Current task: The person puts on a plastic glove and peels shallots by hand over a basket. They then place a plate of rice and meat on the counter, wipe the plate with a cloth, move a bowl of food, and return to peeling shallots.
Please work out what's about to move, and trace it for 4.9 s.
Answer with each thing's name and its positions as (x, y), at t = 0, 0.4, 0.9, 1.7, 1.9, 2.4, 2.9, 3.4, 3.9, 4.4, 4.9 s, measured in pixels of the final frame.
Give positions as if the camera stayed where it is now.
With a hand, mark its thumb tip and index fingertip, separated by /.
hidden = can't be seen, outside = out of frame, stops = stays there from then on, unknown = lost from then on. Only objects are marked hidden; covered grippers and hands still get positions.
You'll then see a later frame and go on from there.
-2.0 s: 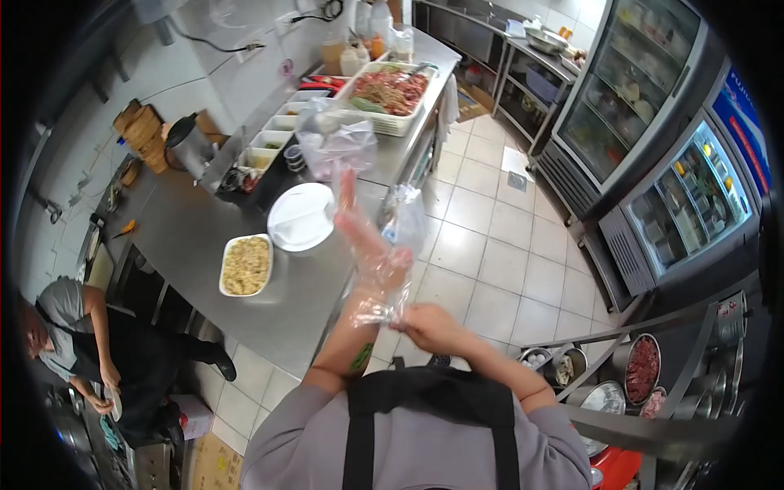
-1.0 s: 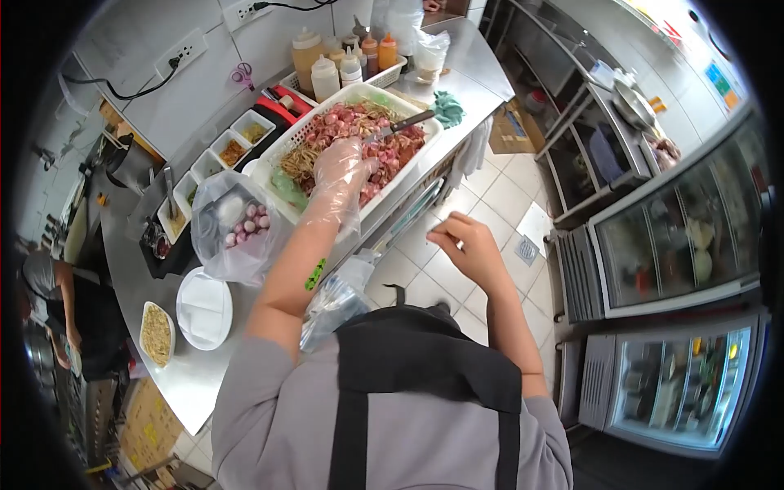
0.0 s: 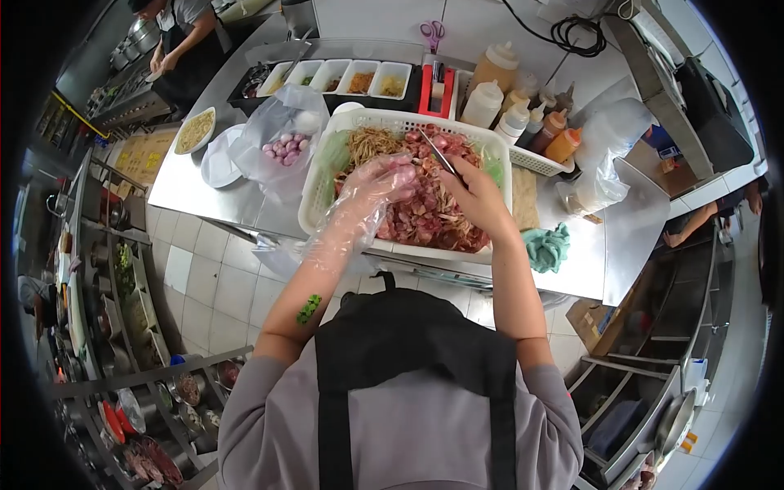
small knife with dark handle: (442, 158) (444, 149) (430, 152) (405, 163) (400, 163) (411, 159) (406, 164) (429, 159) (396, 171) (407, 174) (412, 170)
purple shallot: (402, 179) (408, 179) (406, 150) (390, 156) (385, 157) (393, 154) (389, 154) (384, 153) (381, 159) (382, 164) (390, 166)
left hand: (406, 173)/(406, 163) (417, 193)/(413, 176) (387, 151)/(399, 146) (380, 157)/(389, 142) (378, 157)/(386, 140) (381, 158)/(388, 146) (380, 160)/(384, 139) (360, 149)/(376, 141) (366, 159)/(377, 149) (381, 167)/(386, 152) (383, 169)/(392, 155)
right hand: (442, 178)/(442, 162) (416, 178)/(422, 170) (431, 159)/(429, 150) (405, 178)/(405, 154) (403, 174)/(403, 152) (413, 168)/(415, 149) (407, 176)/(406, 157) (424, 164)/(431, 149) (398, 180)/(399, 160) (400, 179)/(400, 163) (415, 174)/(406, 168)

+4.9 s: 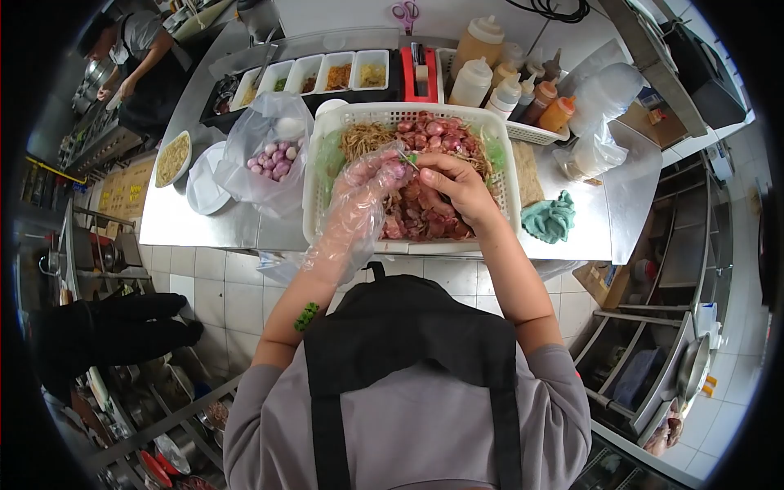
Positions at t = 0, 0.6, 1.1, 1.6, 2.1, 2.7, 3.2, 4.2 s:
small knife with dark handle: (419, 169) (414, 168) (408, 167) (411, 165) (420, 153) (406, 171) stops
purple shallot: (396, 169) (393, 165) (388, 165) (392, 166) (381, 161) (382, 168) (385, 168) (368, 163)
left hand: (390, 174)/(395, 155) (384, 165)/(387, 152) (377, 168)/(377, 151) (383, 170)/(383, 149) (379, 165)/(376, 149) (383, 177)/(375, 142) (381, 176)/(380, 148) (364, 166)/(366, 154)
right hand: (424, 174)/(412, 167) (412, 175)/(407, 165) (411, 182)/(405, 160) (413, 175)/(408, 160) (420, 165)/(418, 148) (406, 182)/(402, 164) (411, 188)/(403, 170) (410, 183)/(408, 163)

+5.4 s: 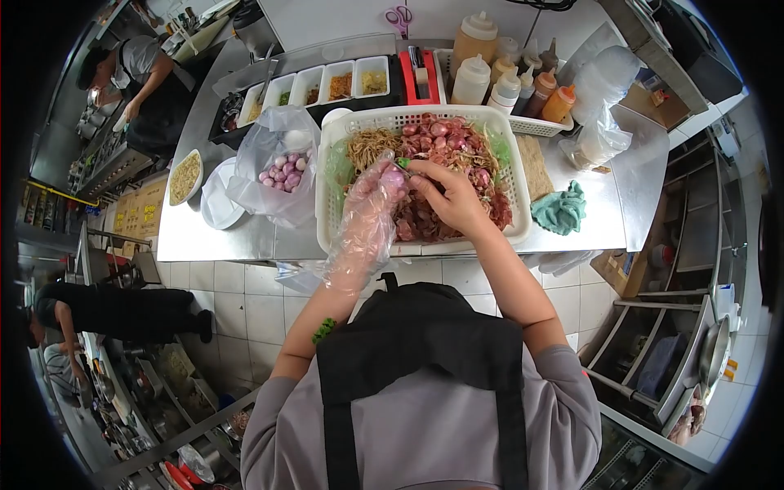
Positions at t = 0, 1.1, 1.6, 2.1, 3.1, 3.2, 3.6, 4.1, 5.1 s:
left hand: (390, 180)/(389, 163) (385, 181)/(384, 164) (386, 182)/(385, 167) (386, 183)/(385, 169) (404, 192)/(397, 167) (405, 193)/(395, 165) (401, 197)/(389, 164) (400, 191)/(390, 166) (392, 183)/(388, 165)

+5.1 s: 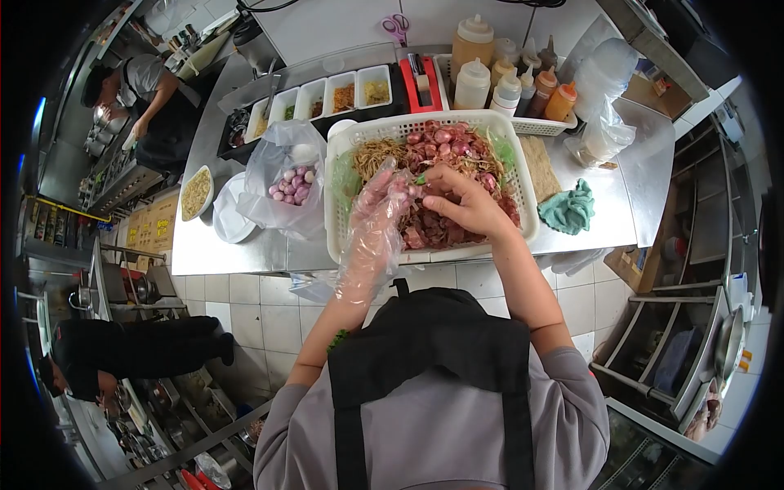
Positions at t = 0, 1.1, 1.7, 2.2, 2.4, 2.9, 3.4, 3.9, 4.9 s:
right hand: (428, 198)/(424, 180) (423, 201)/(414, 187) (424, 202)/(418, 180) (417, 205)/(410, 183) stops

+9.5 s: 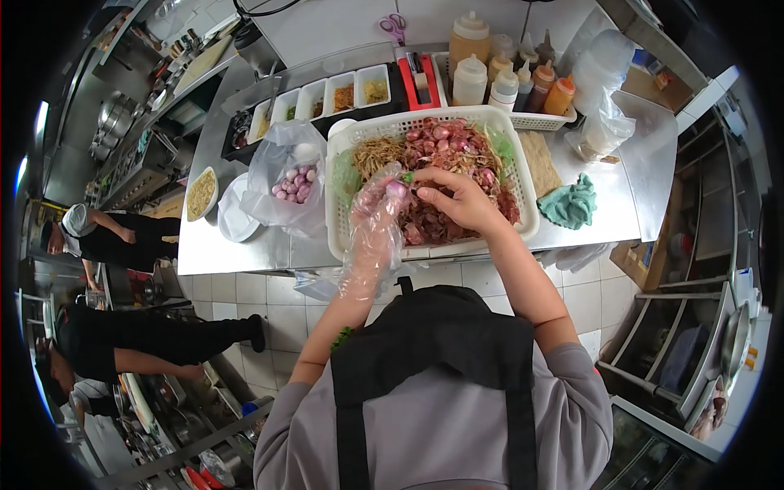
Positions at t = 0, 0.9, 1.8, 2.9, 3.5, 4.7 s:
small knife with dark handle: (418, 185) (438, 174) (437, 184) (358, 205) (414, 141) (409, 169)
purple shallot: (396, 190) (279, 176) hidden hidden hidden hidden
reddish shallot with dry stem: hidden hidden (353, 199) (323, 190) (355, 153) (389, 173)
left hand: (396, 195)/(392, 180) (276, 163)/(269, 157) (365, 215)/(358, 203) (339, 188)/(324, 185) (350, 161)/(350, 144) (395, 174)/(396, 157)
right hand: (420, 195)/(412, 179) (441, 183)/(443, 165) (457, 198)/(451, 186) (375, 220)/(358, 196) (422, 167)/(413, 142) (406, 180)/(406, 165)

